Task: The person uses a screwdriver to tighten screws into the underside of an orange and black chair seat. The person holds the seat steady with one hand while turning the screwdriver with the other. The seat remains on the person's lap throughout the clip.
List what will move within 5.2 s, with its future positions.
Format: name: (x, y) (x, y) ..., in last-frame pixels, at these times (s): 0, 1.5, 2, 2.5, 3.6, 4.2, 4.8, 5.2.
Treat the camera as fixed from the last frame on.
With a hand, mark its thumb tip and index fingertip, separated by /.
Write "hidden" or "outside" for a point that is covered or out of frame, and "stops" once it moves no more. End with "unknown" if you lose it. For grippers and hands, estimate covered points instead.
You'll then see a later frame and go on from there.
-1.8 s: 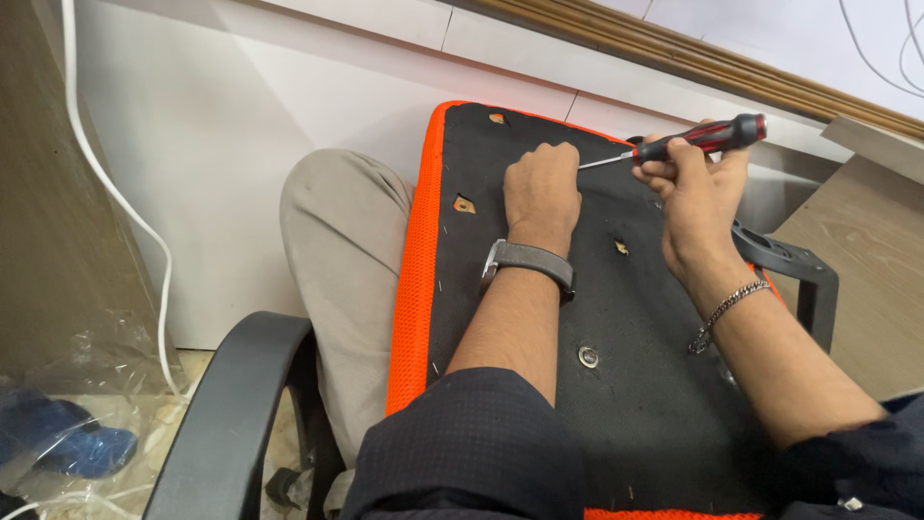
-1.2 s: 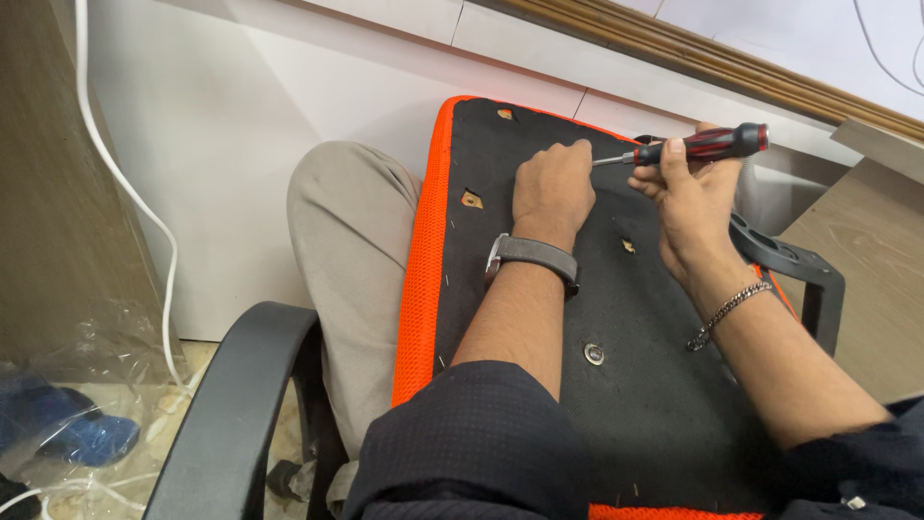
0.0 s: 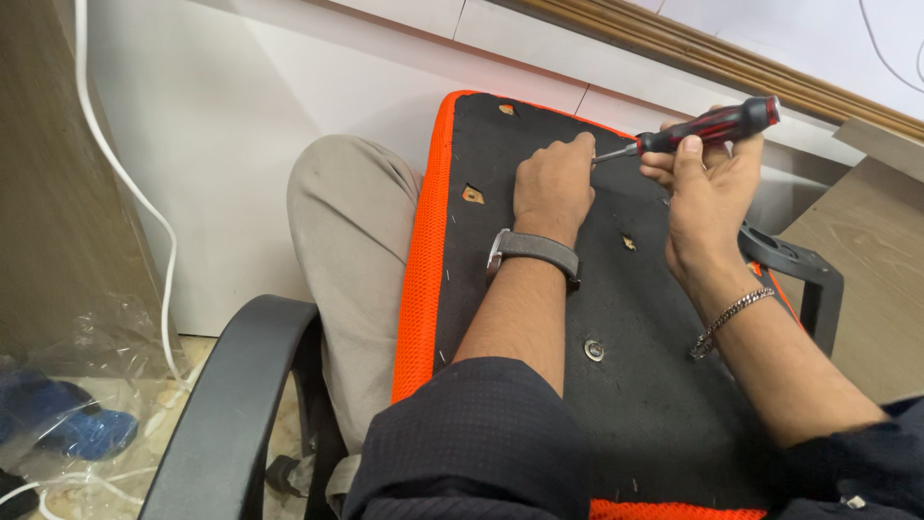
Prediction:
red and black screwdriver: (693, 133) (698, 139) (695, 135) (689, 105) (687, 101) (683, 90) (692, 106) (693, 103)
left hand: (583, 181)/(581, 160) (603, 161)/(591, 164) (587, 173)/(581, 169) (589, 167)/(580, 167) (576, 178)/(578, 163) (577, 168)/(577, 149) (580, 173)/(582, 163) (585, 163)/(585, 158)
right hand: (691, 137)/(718, 110) (676, 128)/(713, 129) (681, 121)/(714, 121) (683, 111)/(722, 81) (670, 104)/(701, 76) (679, 92)/(702, 61) (723, 83)/(717, 85) (722, 80)/(720, 77)

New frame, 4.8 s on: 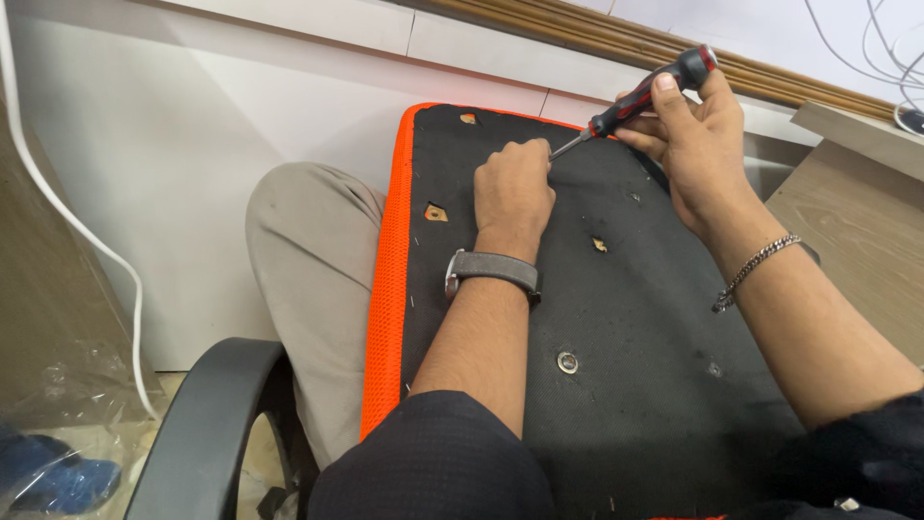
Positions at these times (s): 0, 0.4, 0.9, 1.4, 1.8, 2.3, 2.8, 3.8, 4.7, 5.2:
left hand: (541, 177)/(541, 167) (544, 167)/(544, 162) (554, 153)/(538, 168) (563, 156)/(539, 172) (556, 158)/(538, 171) (557, 160)/(536, 171) (523, 175)/(529, 173) (525, 175)/(531, 174) (534, 165)/(540, 165) (538, 161)/(543, 165)
right hand: (664, 76)/(660, 78) (663, 73)/(662, 70) (612, 89)/(635, 73) (610, 93)/(622, 100) (609, 96)/(636, 92) (624, 99)/(645, 106) (618, 117)/(628, 111) (643, 115)/(641, 110) (635, 115)/(657, 94) (635, 120)/(663, 91)

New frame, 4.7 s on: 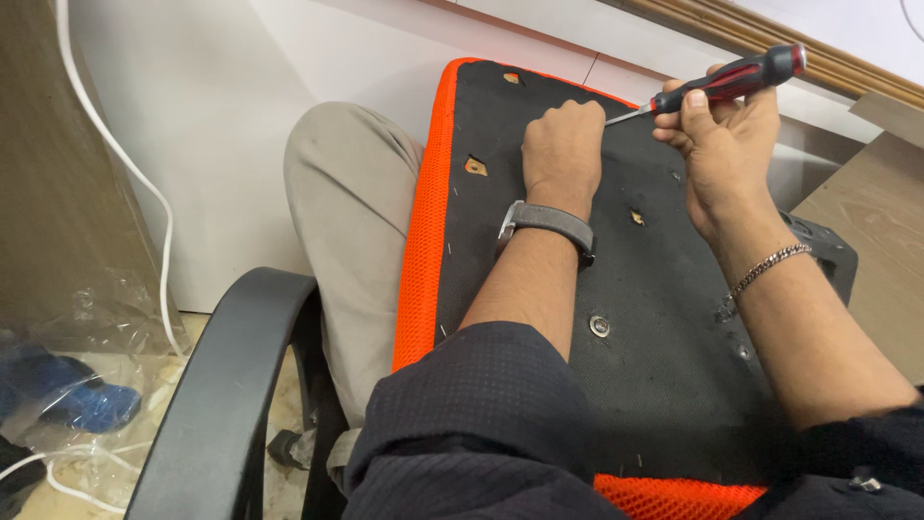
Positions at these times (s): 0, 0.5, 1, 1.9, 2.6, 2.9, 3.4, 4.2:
red and black screwdriver: (712, 88) (715, 87) (716, 106) (661, 117) (717, 96) (708, 110) (711, 122) (712, 110)
left hand: (578, 138)/(583, 138) (583, 134)/(587, 138) (583, 138)/(587, 138) (556, 108)/(562, 113) (581, 119)/(586, 120) (577, 126)/(584, 132) (581, 133)/(585, 133) (612, 132)/(596, 141)
right hand: (694, 93)/(719, 73) (695, 97)/(728, 69) (691, 102)/(723, 97) (658, 113)/(641, 119) (711, 88)/(725, 87) (697, 105)/(726, 99) (696, 121)/(765, 102) (692, 106)/(707, 106)

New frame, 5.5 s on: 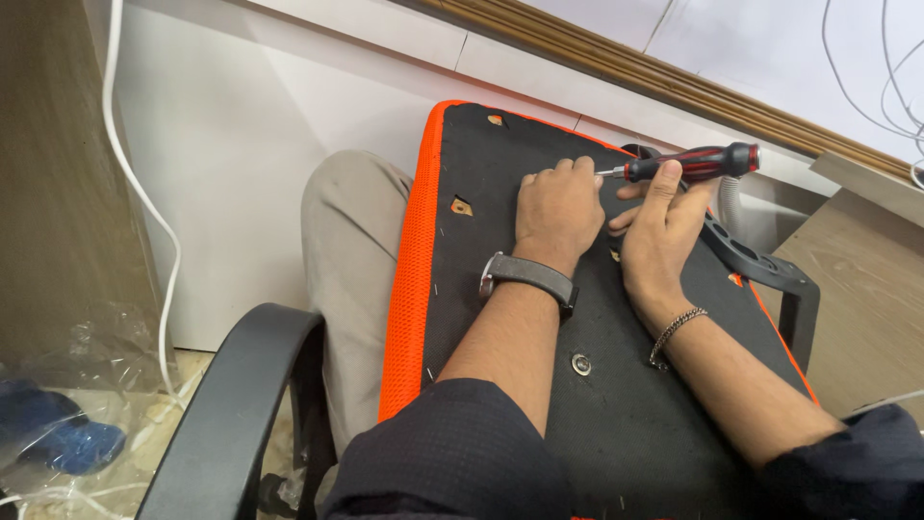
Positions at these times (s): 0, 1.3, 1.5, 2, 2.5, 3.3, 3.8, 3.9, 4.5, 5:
red and black screwdriver: (681, 166) (686, 164) (687, 157) (686, 146) (681, 162) (680, 146) (681, 128) (681, 132) (687, 142) (686, 139)
left hand: (598, 181)/(584, 182) (581, 199)/(579, 182) (580, 200)/(579, 187) (580, 197)/(578, 185) (573, 198)/(573, 192) (565, 182)/(565, 180) (565, 183)/(566, 178) (566, 185)/(566, 177) (570, 173)/(572, 165) (567, 188)/(570, 173)
right hand: (673, 162)/(673, 161) (691, 159)/(724, 158) (686, 149)/(729, 148) (681, 147)/(730, 134) (695, 157)/(765, 126) (701, 139)/(757, 108) (698, 132)/(750, 90) (694, 133)/(738, 90) (696, 148)/(755, 110) (696, 140)/(759, 108)

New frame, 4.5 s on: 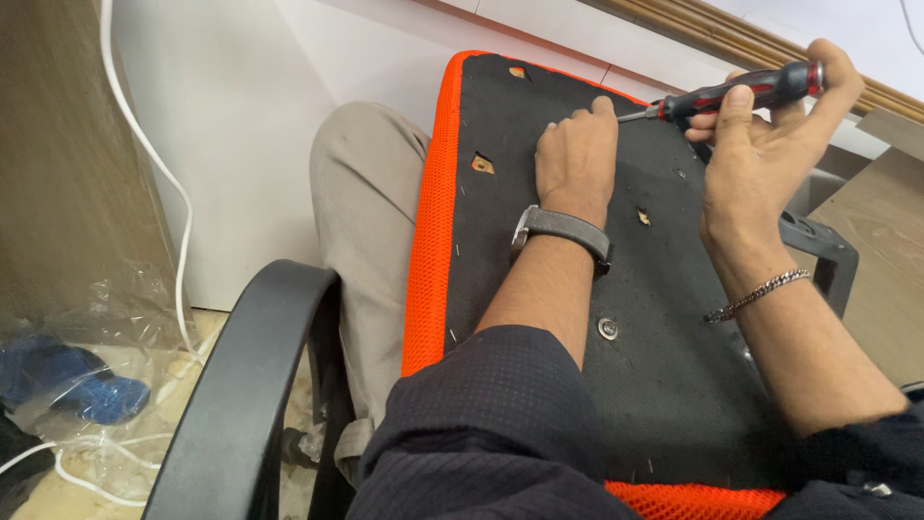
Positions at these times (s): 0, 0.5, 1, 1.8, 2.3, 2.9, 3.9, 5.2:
red and black screwdriver: (725, 95) (724, 92) (714, 75) (721, 105) (720, 133) (727, 64) (747, 124) (739, 140)
left hand: (592, 133)/(594, 125) (588, 150)/(592, 133) (590, 145)/(591, 136) (589, 142)/(596, 142) (587, 140)/(583, 129) (587, 125)/(588, 123) (621, 150)/(620, 132) (619, 151)/(619, 144)
right hand: (734, 102)/(805, 57) (735, 93)/(809, 55) (730, 78)/(797, 22) (747, 75)/(768, 80) (764, 113)/(775, 123) (730, 76)/(764, 40) (700, 123)/(709, 119) (723, 131)/(701, 150)

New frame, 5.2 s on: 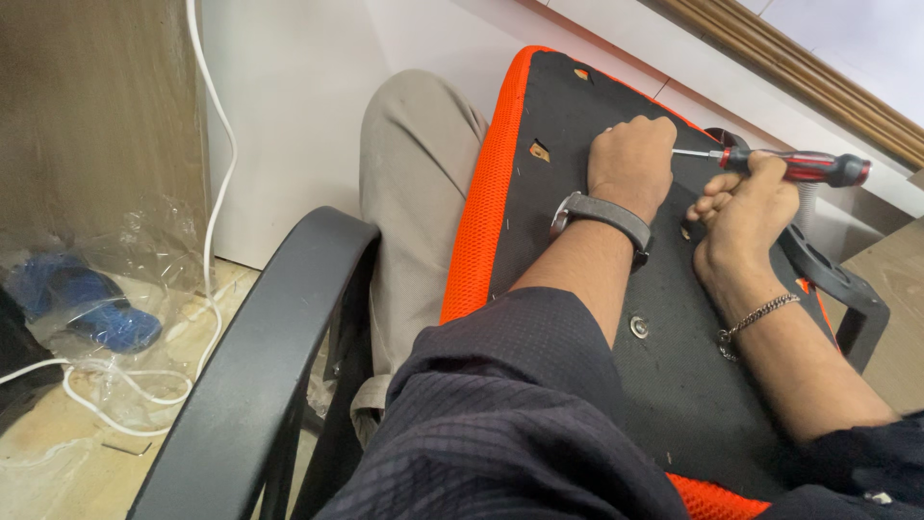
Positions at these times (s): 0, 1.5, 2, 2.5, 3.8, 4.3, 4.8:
red and black screwdriver: (777, 163) (759, 167) (757, 173) (760, 161) (759, 165) (759, 165) (764, 155)
left hand: (657, 159)/(658, 153) (633, 160)/(639, 162) (636, 156)/(639, 161) (642, 164)/(644, 162) (643, 168)/(642, 156) (652, 155)/(643, 160) (645, 172)/(642, 168)
right hand: (763, 152)/(737, 168) (776, 162)/(737, 171) (771, 152)/(738, 174) (765, 145)/(735, 169) (737, 161)/(712, 166) (735, 165)/(716, 175) (753, 163)/(809, 149)

